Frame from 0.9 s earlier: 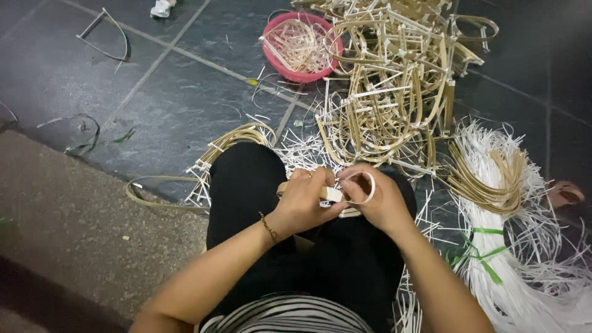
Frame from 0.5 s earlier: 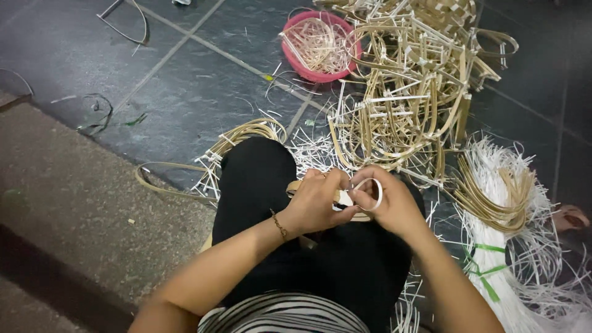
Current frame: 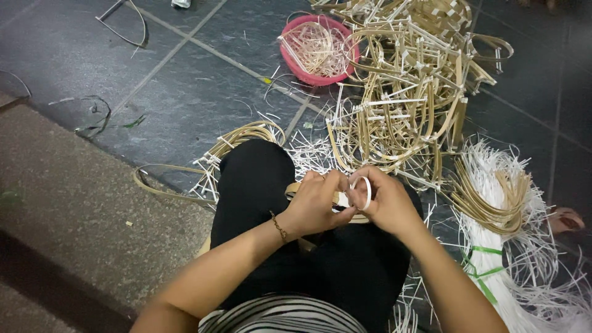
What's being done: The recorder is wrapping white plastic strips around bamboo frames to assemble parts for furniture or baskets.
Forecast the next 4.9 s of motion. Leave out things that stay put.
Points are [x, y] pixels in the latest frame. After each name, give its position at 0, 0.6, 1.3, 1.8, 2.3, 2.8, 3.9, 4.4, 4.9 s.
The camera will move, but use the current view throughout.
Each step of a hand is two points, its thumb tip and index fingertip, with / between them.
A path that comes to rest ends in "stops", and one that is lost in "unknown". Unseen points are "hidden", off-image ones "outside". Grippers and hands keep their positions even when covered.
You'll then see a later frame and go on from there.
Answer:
white plastic strip: [369, 191] [369, 198] [382, 192] [362, 186] [354, 186] [371, 190] [355, 177] [353, 246] [386, 172]
left hand: [353, 212]/[344, 187] [354, 211]/[343, 186] [353, 215]/[347, 197] [356, 216]/[347, 191] [355, 214]/[347, 188] [355, 212]/[345, 189] [355, 198]/[345, 175] [349, 185]/[343, 168] [351, 198]/[347, 175]
right hand: [348, 193]/[354, 184] [349, 193]/[354, 186] [366, 186]/[362, 182] [355, 193]/[359, 182] [353, 195]/[357, 183] [350, 198]/[353, 194] [363, 197]/[371, 182] [359, 224]/[361, 210] [357, 209]/[351, 209]

